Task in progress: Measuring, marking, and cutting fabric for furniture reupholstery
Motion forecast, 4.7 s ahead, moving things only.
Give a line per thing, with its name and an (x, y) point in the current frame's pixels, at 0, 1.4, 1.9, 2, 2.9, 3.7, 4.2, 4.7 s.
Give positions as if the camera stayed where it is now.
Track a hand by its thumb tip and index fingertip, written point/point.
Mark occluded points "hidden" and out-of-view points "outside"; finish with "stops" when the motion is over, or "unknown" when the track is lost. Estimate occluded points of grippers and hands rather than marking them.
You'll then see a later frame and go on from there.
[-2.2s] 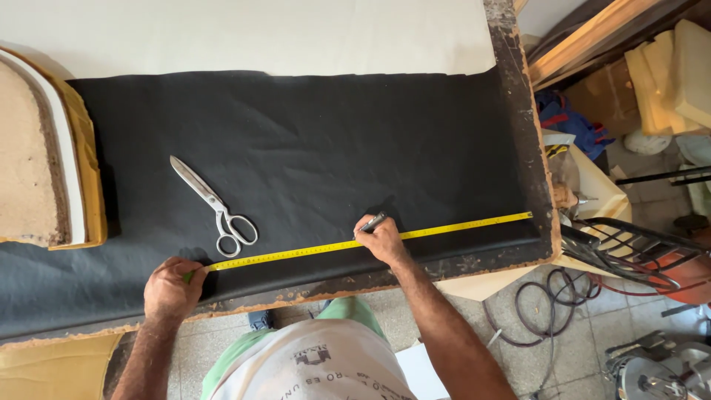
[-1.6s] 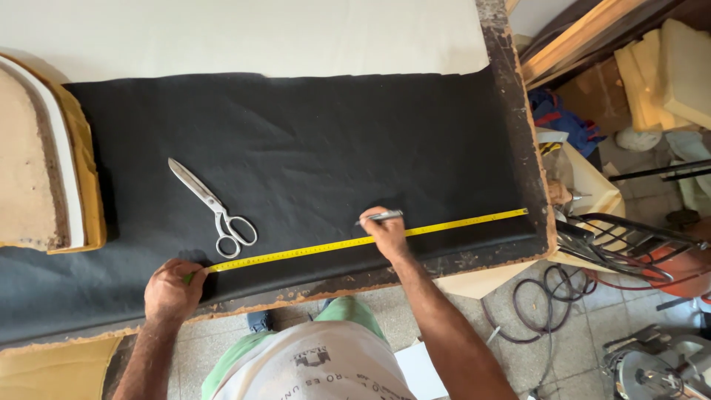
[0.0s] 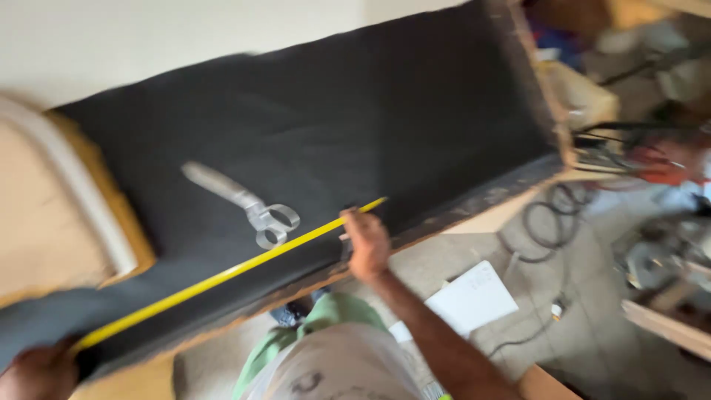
green tape measure with yellow blade: (228, 274) (185, 293) (215, 276) (220, 274) (187, 291) (178, 296) (170, 301) (156, 305)
black and silver marker pen: (349, 240) (185, 266) (373, 195) (372, 204) (180, 268) (182, 270) (186, 269) (167, 292)
left hand: (75, 344)/(79, 340) (84, 342)/(86, 340) (91, 337)/(87, 334) (90, 337)/(87, 334) (87, 338)/(87, 335) (87, 340)/(87, 337) (82, 342)/(84, 338) (81, 344)/(85, 340)
right hand: (347, 230)/(341, 211) (168, 279)/(167, 276) (369, 189)/(362, 186) (369, 196)/(362, 194) (165, 285)/(164, 282) (168, 288)/(166, 286) (171, 287)/(169, 283) (154, 299)/(158, 295)

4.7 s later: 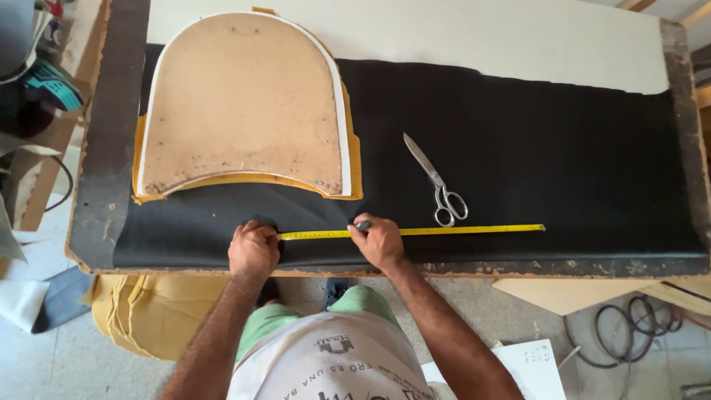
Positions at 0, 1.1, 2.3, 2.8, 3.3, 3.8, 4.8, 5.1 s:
green tape measure with yellow blade: (333, 234) (172, 237) (233, 233) (456, 244) (565, 233) (530, 232) (573, 228) (553, 230)
black and silver marker pen: (362, 226) (297, 257) (300, 272) (448, 264) (631, 240) (624, 258) (553, 207) (597, 205)
left hand: (273, 239)/(275, 238) (25, 231)/(32, 236) (123, 244)/(128, 240) (351, 256)/(351, 254) (440, 231)/(432, 235) (433, 232)/(428, 228) (455, 232)/(452, 233) (455, 232)/(453, 233)
right hand: (350, 227)/(354, 225) (305, 261)/(298, 232) (294, 262)/(301, 241) (425, 247)/(441, 251) (626, 229)/(629, 237) (619, 247)/(624, 242) (541, 214)/(537, 208) (581, 207)/(577, 203)

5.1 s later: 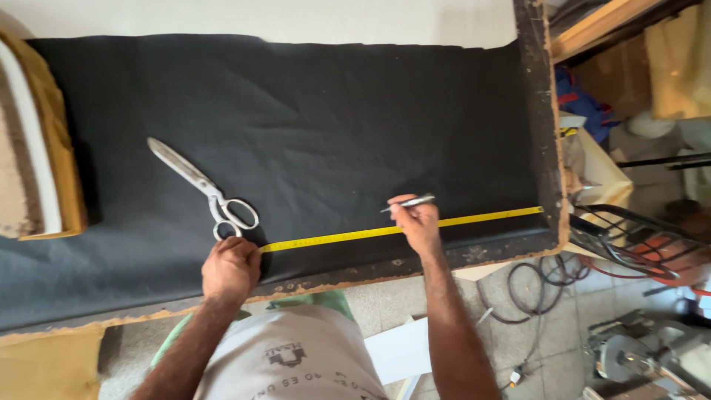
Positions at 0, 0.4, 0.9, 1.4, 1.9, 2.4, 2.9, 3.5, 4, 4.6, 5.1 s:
green tape measure with yellow blade: (378, 232) (387, 230) (376, 231) (354, 234) (352, 235) (360, 233) (368, 240) (157, 257) (142, 257) (154, 255) (124, 260)
black and silver marker pen: (411, 202) (488, 209) (413, 211) (381, 211) (378, 211) (374, 191) (406, 206) (266, 262) (260, 261) (157, 232) (108, 242)
left hand: (255, 251)/(255, 252) (254, 252)/(253, 255) (255, 252)/(254, 252) (256, 251)/(255, 251) (255, 251)/(254, 252) (257, 250)/(256, 251) (240, 264)/(239, 262) outside outside outside outside
right hand: (395, 207)/(391, 202) (470, 203)/(468, 198) (393, 217)/(392, 210) (367, 225)/(362, 219) (366, 225)/(363, 221) (362, 203)/(361, 203) (396, 197)/(398, 186) (279, 258)/(287, 233) (273, 260)/(271, 237) (132, 238)/(132, 232) (87, 257)/(86, 251)

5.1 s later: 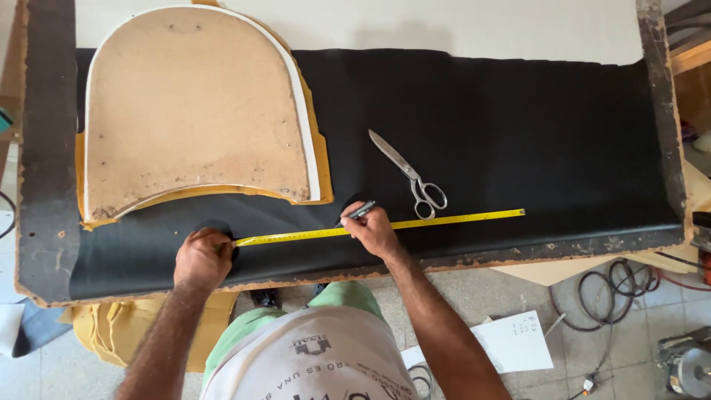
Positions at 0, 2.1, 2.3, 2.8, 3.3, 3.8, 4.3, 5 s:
green tape measure with yellow blade: (333, 232) (115, 255) (155, 250) (146, 251) (52, 273) (40, 255) stops
black and silver marker pen: (359, 211) (281, 258) (281, 258) (287, 256) (252, 281) (182, 263) (160, 302) (96, 351)
right hand: (343, 222)/(341, 218) (288, 251)/(273, 226) (290, 251)/(271, 226) (292, 250)/(278, 228) (242, 267)/(240, 246) (167, 270)/(169, 246) (78, 325)/(93, 311) (47, 347)/(61, 336)

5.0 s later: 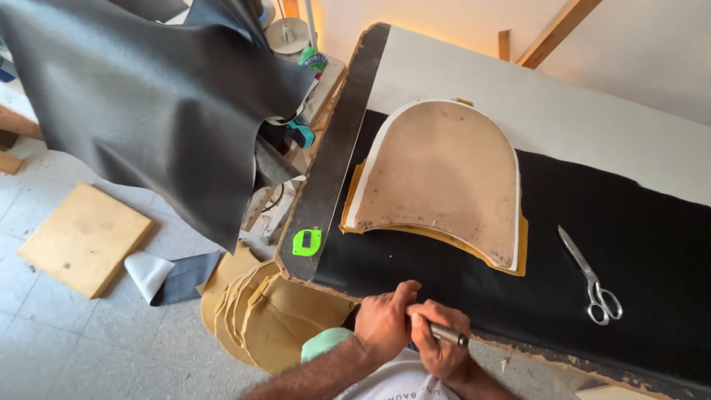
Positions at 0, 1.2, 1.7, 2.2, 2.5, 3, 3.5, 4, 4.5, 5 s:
large metal scissors: (590, 277) (590, 277) (590, 277) (590, 277) (590, 277) (590, 277) (580, 278) outside outside (504, 359)
wooden chair seat with foam padding: (441, 178) (441, 178) (438, 176) (467, 149) (510, 59) (496, 81) stops
left hand: (415, 310)/(414, 287) (298, 211)/(282, 225) (387, 187)/(352, 197) unknown
right hand: (415, 316)/(405, 311) (475, 323)/(477, 314) (509, 227)/(514, 230) (549, 198)/(554, 192) (586, 111)/(591, 111) (601, 178)/(610, 181) (595, 307)/(598, 297) outside outside (493, 391)/(492, 391)

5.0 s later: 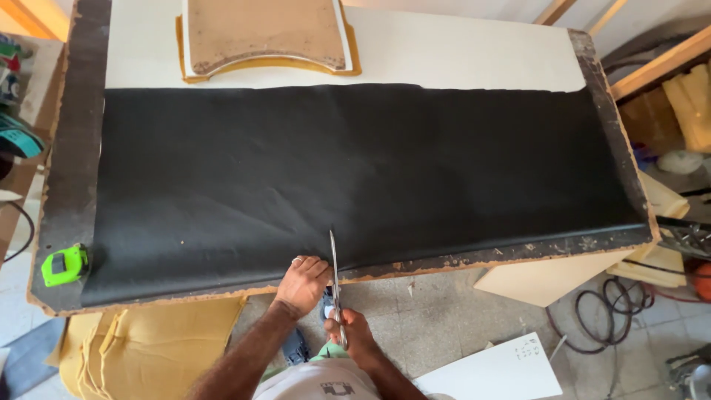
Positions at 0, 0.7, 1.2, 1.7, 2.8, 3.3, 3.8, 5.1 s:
large metal scissors: (337, 291) (335, 272) (333, 253) (331, 228) (326, 190) (324, 177) (321, 160) (316, 113)
left hand: (328, 275)/(330, 271) (314, 274)/(314, 277) (314, 276)/(316, 270) (312, 276)/(314, 274) (306, 275)/(312, 272) (305, 278)/(307, 284) (315, 286)/(319, 272) (326, 276)/(335, 259)
right hand: (325, 325)/(328, 326) (330, 310)/(330, 317) (319, 275)/(330, 304) (317, 250)/(323, 264) (308, 207)/(325, 218) (304, 192)/(320, 201) (304, 180)/(319, 193) (299, 128)/(315, 141)

